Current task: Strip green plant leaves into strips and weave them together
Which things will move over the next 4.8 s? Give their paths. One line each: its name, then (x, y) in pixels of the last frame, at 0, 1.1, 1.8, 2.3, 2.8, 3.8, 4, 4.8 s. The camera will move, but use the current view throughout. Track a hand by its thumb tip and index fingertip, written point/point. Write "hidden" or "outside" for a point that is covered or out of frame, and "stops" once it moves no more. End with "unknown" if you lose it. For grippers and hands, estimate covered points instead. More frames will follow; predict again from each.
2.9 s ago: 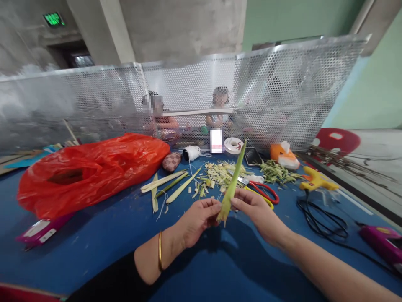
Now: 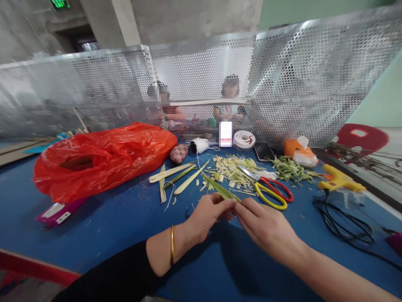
broad light green leaf: (225, 193) (232, 206) (224, 193) (222, 193) (226, 193) (227, 201) (226, 202) (215, 211)
crumpled white tissue: (266, 175) (266, 175) (266, 175) (266, 175) (266, 175) (271, 175) (265, 174) (220, 201)
left hand: (238, 201)/(239, 202) (227, 197)/(226, 198) (219, 192)/(221, 190) (219, 184)/(220, 190) (216, 184)/(214, 172) (230, 214)/(234, 195) (230, 216)/(234, 197) (230, 219)/(238, 207)
right hand: (240, 213)/(234, 213) (236, 208)/(240, 216) (239, 199)/(244, 209) (237, 201)/(241, 211) (245, 198)/(242, 204) (269, 174)/(263, 175) (267, 176)/(261, 178) (230, 221)/(221, 212)

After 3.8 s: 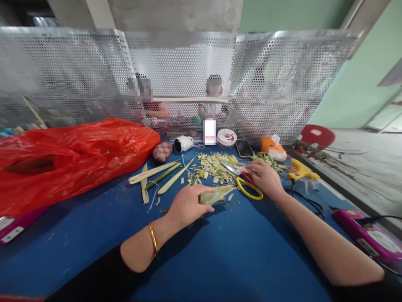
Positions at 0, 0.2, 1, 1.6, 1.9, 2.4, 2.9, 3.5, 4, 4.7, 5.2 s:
broad light green leaf: (210, 197) (209, 198) (197, 208) (207, 202) (203, 192) (198, 212) (173, 168) (145, 164) stops
tapered dark green leaf: (163, 174) (163, 174) (163, 174) (163, 174) (163, 174) (163, 174) (163, 174) (163, 174) (200, 163) (243, 165) (238, 173)
pale yellow-green leaf: (174, 178) (174, 178) (174, 178) (174, 178) (174, 178) (174, 178) (174, 178) (174, 178) (204, 160) (185, 169) (173, 179)
crumpled white tissue: (250, 170) (245, 169) (203, 198) (225, 185) (246, 166) (206, 203) (215, 213) (231, 183) stops
left hand: (214, 210)/(217, 191) (214, 211)/(218, 192) (214, 214)/(221, 202) (215, 211)/(220, 189) (214, 201)/(211, 181) (209, 189)/(215, 185) (176, 166)/(172, 152) (166, 174)/(164, 174) (192, 176)/(189, 174) (187, 170)/(190, 174) (155, 151)/(156, 150)
right hand: (248, 170)/(243, 170) (246, 171)/(242, 174) (213, 216)/(205, 209) (229, 193)/(226, 193) (242, 172)/(245, 174) (211, 226)/(208, 211) (217, 210)/(218, 215) (233, 185)/(233, 188) (234, 184)/(232, 181) (263, 158)/(264, 163) (252, 163)/(251, 168)

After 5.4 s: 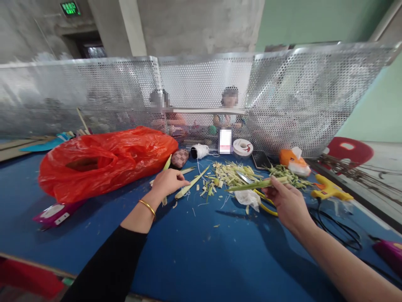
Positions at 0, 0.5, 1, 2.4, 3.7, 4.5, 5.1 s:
tapered dark green leaf: (256, 185) (254, 187) (252, 189) (229, 212) (242, 244) (237, 235) (234, 237)
left hand: (188, 181)/(184, 183) (183, 178)/(180, 181) (175, 171)/(174, 173) (239, 204)/(237, 214) (252, 230)/(239, 216) (237, 208)/(238, 212) (236, 210)/(236, 208)
right hand: (270, 177)/(268, 181) (267, 179)/(262, 183) (265, 180)/(260, 184) (243, 192)/(241, 202) (234, 213)/(245, 222) (240, 202)/(246, 213) (236, 208)/(244, 218)

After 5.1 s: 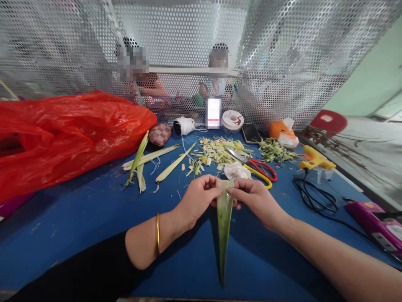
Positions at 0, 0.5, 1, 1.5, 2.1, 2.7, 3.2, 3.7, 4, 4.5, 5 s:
tapered dark green leaf: (224, 222) (225, 231) (225, 235) (221, 236) (219, 233) (220, 234) (221, 224) (217, 221) (217, 220) (224, 219) (228, 216)
left hand: (225, 191)/(225, 189) (228, 188)/(224, 194) (226, 189)/(227, 196) (223, 191)/(227, 197) (225, 187)/(227, 195) (227, 187)/(227, 195) (228, 189)/(227, 197) (224, 187)/(225, 194) stops
right hand: (225, 189)/(234, 198) (225, 191)/(230, 193) (227, 189)/(230, 190) (225, 191)/(229, 192) (226, 190)/(230, 190) (225, 192)/(230, 194) (227, 187)/(232, 189) (226, 191)/(231, 192) stops

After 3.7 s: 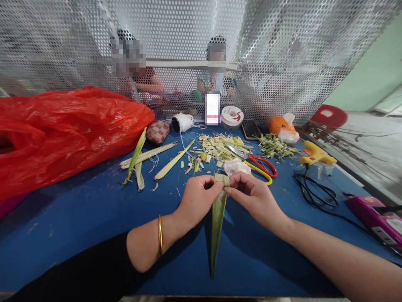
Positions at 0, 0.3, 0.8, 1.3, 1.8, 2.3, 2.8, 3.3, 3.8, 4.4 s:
tapered dark green leaf: (217, 218) (217, 218) (224, 216) (228, 213) (226, 210) (228, 206) (227, 203) (222, 194) (223, 191) (219, 185)
left hand: (224, 184)/(225, 192) (224, 184)/(224, 192) (223, 185)/(224, 191) (223, 184)/(222, 192) (217, 183)/(219, 191) (223, 186)/(225, 191) (219, 183)/(221, 189) (216, 177)/(217, 183) (226, 186)/(228, 192) (222, 183)/(225, 188)

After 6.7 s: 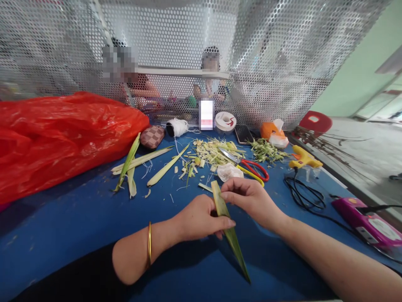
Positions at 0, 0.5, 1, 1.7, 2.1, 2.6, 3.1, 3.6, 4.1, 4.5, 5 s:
tapered dark green leaf: (228, 226) (223, 226) (219, 237) (213, 241) (211, 241) (214, 241) (211, 230) (211, 228) (217, 222) (214, 219) (213, 220)
left hand: (233, 223)/(228, 233) (219, 188)/(218, 192) (220, 191)/(222, 199) (219, 193)/(221, 202) (219, 190)/(221, 199) (218, 189)/(219, 199) (217, 187)/(215, 199) (216, 184)/(214, 197) (219, 188)/(217, 200) (216, 186)/(214, 199) (213, 187)/(213, 198)
right hand: (221, 195)/(223, 196) (222, 193)/(226, 196) (220, 192)/(224, 193) (221, 196)/(224, 196) (221, 196)/(225, 195) (219, 197)/(224, 197) (217, 198)/(223, 202) (217, 200)/(221, 205) (218, 192)/(225, 199) (218, 195)/(223, 199) (218, 200)/(223, 205)

